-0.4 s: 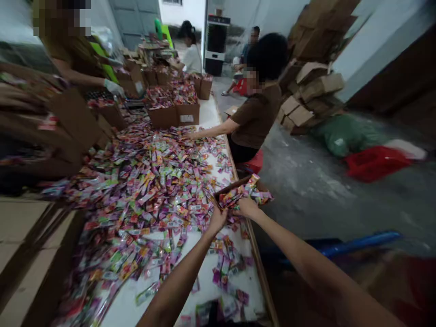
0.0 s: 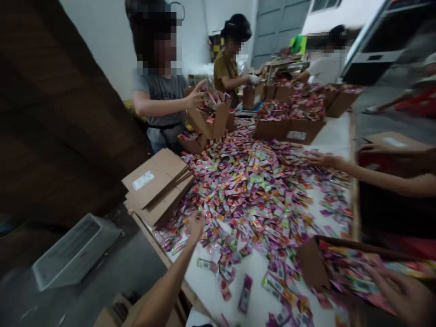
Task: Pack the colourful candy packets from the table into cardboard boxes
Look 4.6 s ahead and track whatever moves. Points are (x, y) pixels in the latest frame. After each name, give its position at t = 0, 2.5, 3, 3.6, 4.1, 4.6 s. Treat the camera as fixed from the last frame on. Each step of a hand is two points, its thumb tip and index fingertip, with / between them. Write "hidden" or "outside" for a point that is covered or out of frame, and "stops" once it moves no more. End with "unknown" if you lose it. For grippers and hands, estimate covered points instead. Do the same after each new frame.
empty foldable cardboard box: (154, 177) (243, 325) (255, 321) (250, 313) (248, 303) (244, 300)
left hand: (205, 215)/(205, 213) (211, 314)/(219, 288) outside/(223, 276) (221, 283)/(209, 253) (218, 274)/(215, 256) (220, 267)/(216, 249)

